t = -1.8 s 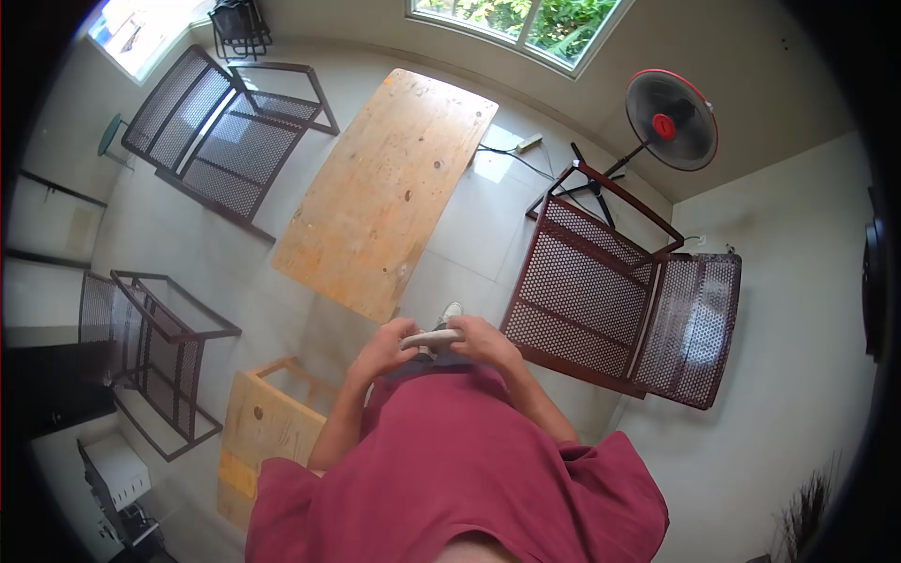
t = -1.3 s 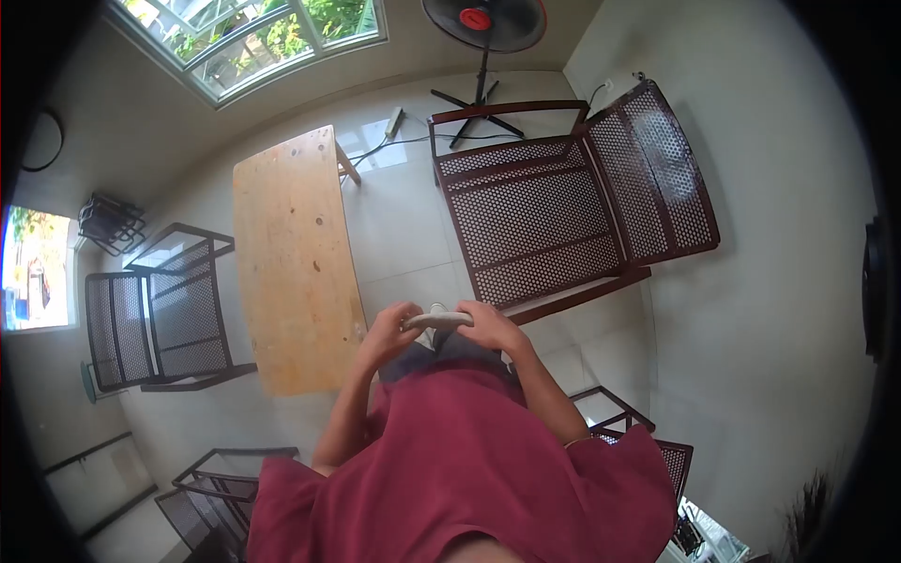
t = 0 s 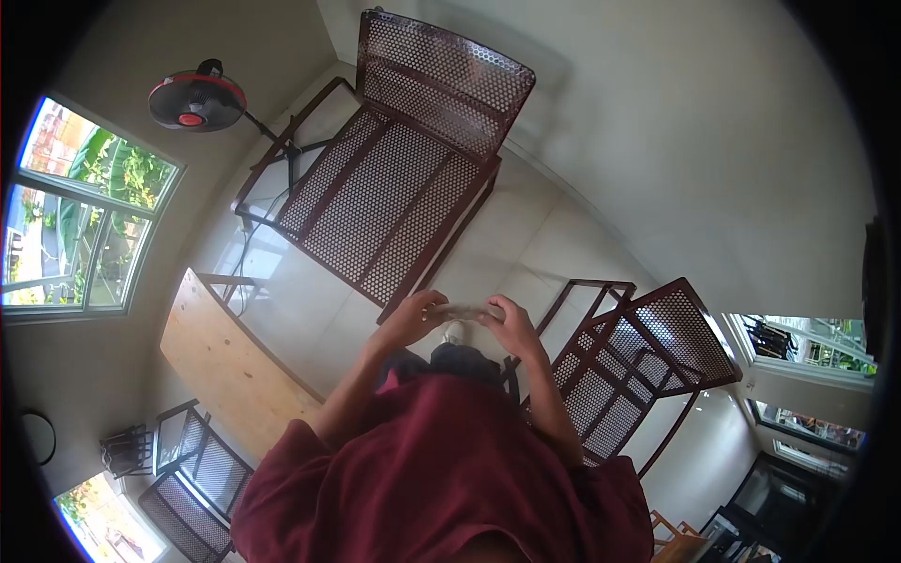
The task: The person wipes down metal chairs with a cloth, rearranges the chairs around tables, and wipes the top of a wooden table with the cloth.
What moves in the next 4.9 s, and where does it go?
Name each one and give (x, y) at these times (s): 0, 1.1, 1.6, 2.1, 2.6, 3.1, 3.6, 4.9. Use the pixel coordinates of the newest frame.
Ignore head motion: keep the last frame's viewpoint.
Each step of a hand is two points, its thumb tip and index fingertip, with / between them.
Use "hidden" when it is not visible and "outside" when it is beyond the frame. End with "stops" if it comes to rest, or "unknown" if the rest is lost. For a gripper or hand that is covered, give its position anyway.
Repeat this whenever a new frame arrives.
folded beige cloth: (462, 311) (512, 115) (533, 84) (534, 95) (533, 96) (506, 72) (503, 80) (370, 34)
left hand: (446, 318)/(444, 303) (492, 110)/(489, 114) (517, 63)/(504, 73) (522, 69)/(488, 71) (523, 72)/(487, 72) (508, 79)/(495, 87) (518, 90)/(506, 91) (533, 114)/(533, 120)
right hand: (481, 315)/(487, 304) (528, 107)/(524, 102) (532, 70)/(530, 74) (526, 74)/(526, 82) (525, 79)/(526, 87) (511, 59)/(499, 63) (494, 64)/(488, 69) (375, 24)/(370, 23)

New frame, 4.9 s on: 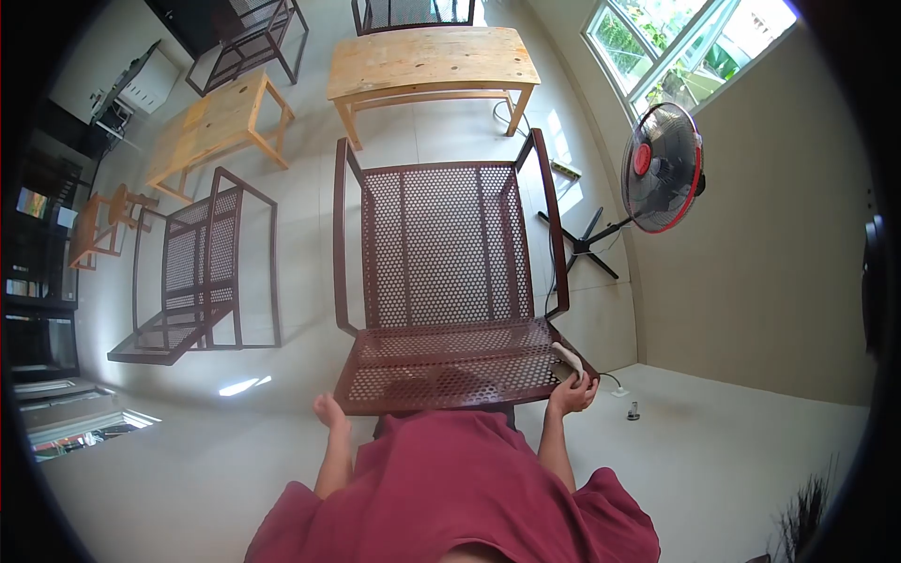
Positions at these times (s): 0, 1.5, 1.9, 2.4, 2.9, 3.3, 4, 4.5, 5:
folded beige cloth: (569, 358) (578, 246) (579, 246) (551, 255) (278, 328) (223, 334) (202, 203) (215, 140) (232, 68)
brown perforated metal armchair: (450, 289) (454, 222) (453, 219) (458, 204) stops
left hand: (328, 392)/(328, 390) (341, 303)/(347, 303) (339, 297)/(347, 298) (339, 318)/(337, 318) (300, 350)/(269, 319) (232, 341)/(229, 324) (196, 206)/(200, 200) (207, 140)/(213, 136) (226, 68)/(233, 65)
right hand: (575, 372)/(585, 370) (588, 260)/(595, 261) (590, 256)/(597, 259) (547, 272)/(553, 263) (292, 336)/(291, 326) (224, 335)/(226, 328) (208, 208)/(216, 206) (220, 145)/(228, 144) (234, 69)/(237, 71)

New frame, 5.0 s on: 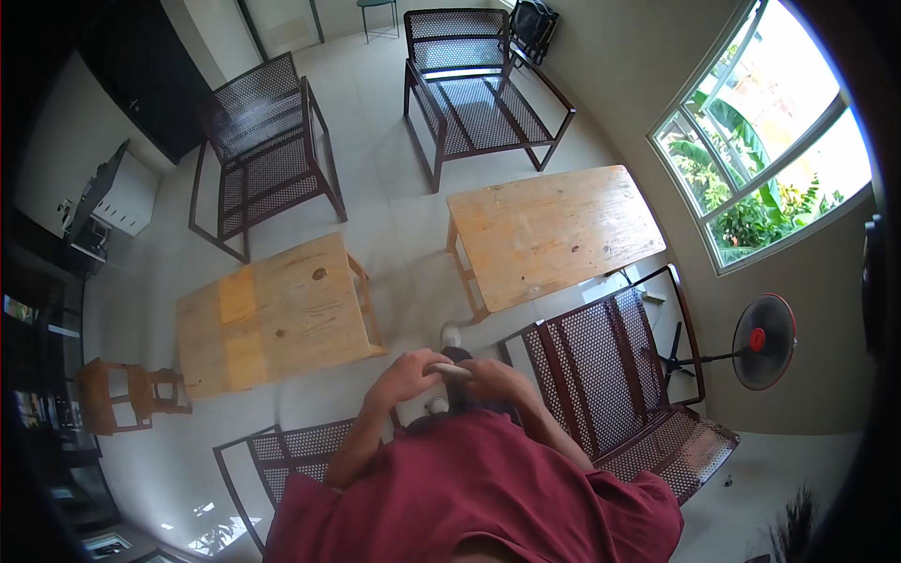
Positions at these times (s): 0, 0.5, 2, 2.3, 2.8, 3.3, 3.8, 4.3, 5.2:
folded beige cloth: (449, 370) (417, 213) (433, 81) (469, 72) (497, 87) (490, 103) (465, 110) (426, 86) (428, 94)
left hand: (442, 377)/(448, 364) (412, 222)/(413, 213) (423, 80)/(432, 82) (461, 71)/(468, 72) (493, 83)/(495, 86) (483, 99)/(488, 99) (459, 106)/(461, 104) (420, 86)/(420, 81) (424, 102)/(422, 94)
right hand: (469, 383)/(460, 374) (431, 216)/(415, 214) (440, 83)/(439, 81) (478, 73)/(469, 70) (506, 89)/(503, 90) (499, 105)/(489, 107) (473, 115)/(468, 118) (432, 86)/(424, 82) (435, 96)/(428, 92)

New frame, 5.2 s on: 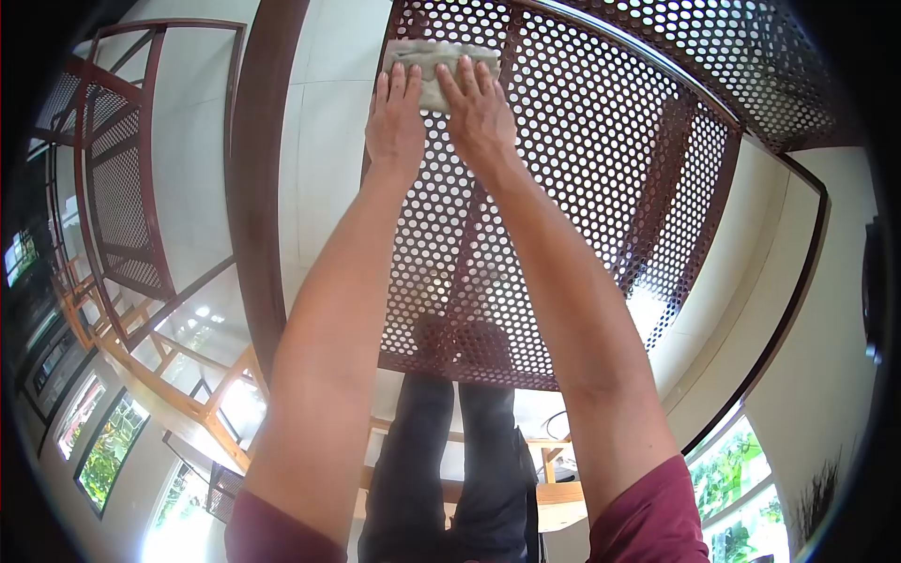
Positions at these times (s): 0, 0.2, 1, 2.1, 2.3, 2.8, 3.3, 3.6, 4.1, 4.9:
folded beige cloth: (439, 73) (425, 115) (387, 360) (538, 34) (536, 44) (535, 48) (501, 204) (476, 324) (461, 392) (602, 53)
left hand: (402, 109)/(415, 66) (394, 156)/(403, 110) (385, 384)/(384, 352) (503, 43)/(519, 27) (522, 36)/(529, 27) (515, 37)/(519, 39) (462, 241)/(490, 203) (445, 355)/(466, 325) (436, 413)/(453, 394) (571, 54)/(584, 42)
right hand: (460, 101)/(443, 64) (451, 144)/(428, 103) (416, 377)/(402, 349) (565, 63)/(547, 22) (564, 67)/(551, 26) (559, 68)/(549, 34) (525, 241)/(512, 199) (497, 354)/(486, 319) (474, 416)/(467, 390) (621, 92)/(613, 51)

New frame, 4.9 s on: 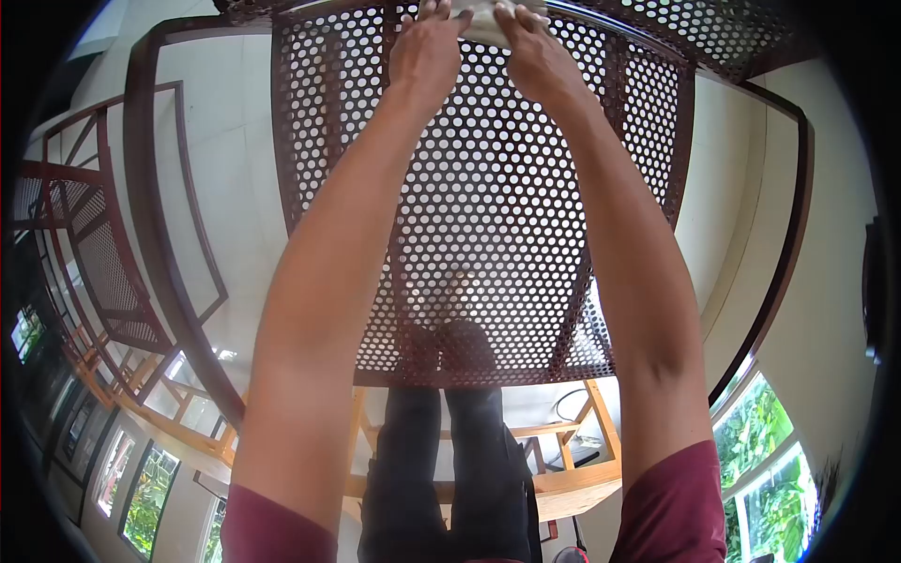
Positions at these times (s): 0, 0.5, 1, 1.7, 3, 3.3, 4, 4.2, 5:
folded beige cloth: (484, 21) (478, 29) (478, 102) (465, 318) (575, 67) (559, 56) (564, 98) (553, 188) (517, 393)
left hand: (444, 36)/(461, 17) (438, 46)/(457, 24) (438, 133)/(464, 102) (434, 354)/(456, 321) (542, 97)/(550, 78) (525, 78)/(541, 42) (531, 125)/(551, 93) (525, 222)/(542, 188) (499, 419)/(508, 397)
right hand: (519, 58)/(500, 15) (509, 54)/(497, 13) (507, 136)/(499, 90) (489, 346)/(479, 312) (613, 103)/(588, 78) (584, 80)/(574, 41) (590, 131)/(578, 92) (578, 223)/(569, 184) (537, 415)/(527, 391)

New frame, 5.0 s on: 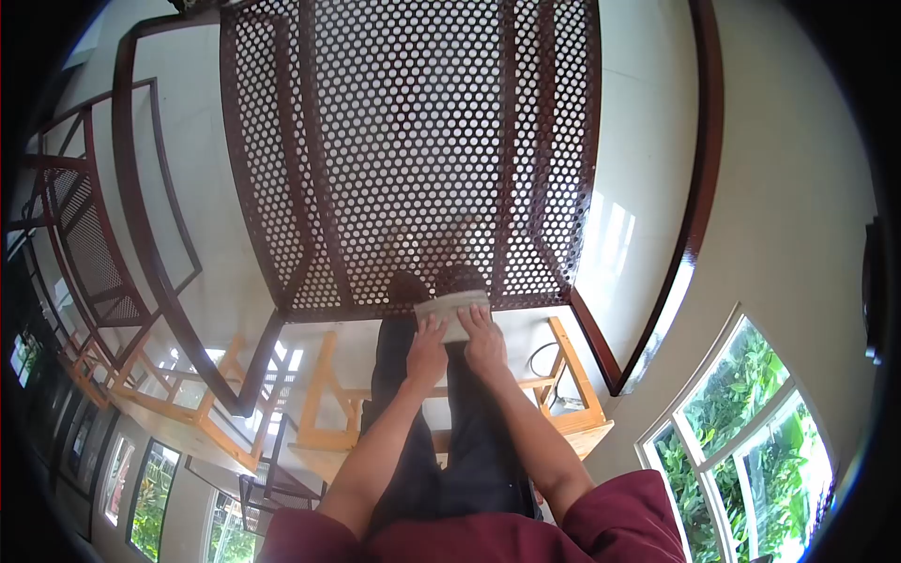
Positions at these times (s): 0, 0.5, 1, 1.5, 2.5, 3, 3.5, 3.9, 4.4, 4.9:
folded beige cloth: (452, 314) (483, 224) outside outside (499, 280) (512, 313) outside outside (556, 10) (574, 72)
left hand: (437, 343)/(445, 319) (460, 231)/(449, 235) (466, 5)/outside (467, 6)/outside (481, 317)/(491, 283) (491, 314)/(486, 317) (526, 6)/outside (525, 16)/outside (540, 32)/(559, 15) (549, 103)/(576, 80)
right hand: (476, 336)/(462, 310) (512, 218)/(491, 212) (519, 5)/outside (522, 10)/outside (525, 304)/(511, 274) (534, 308)/(523, 306) (577, 17)/outside (570, 14)/outside (578, 31)/(579, 7) (585, 99)/(594, 75)

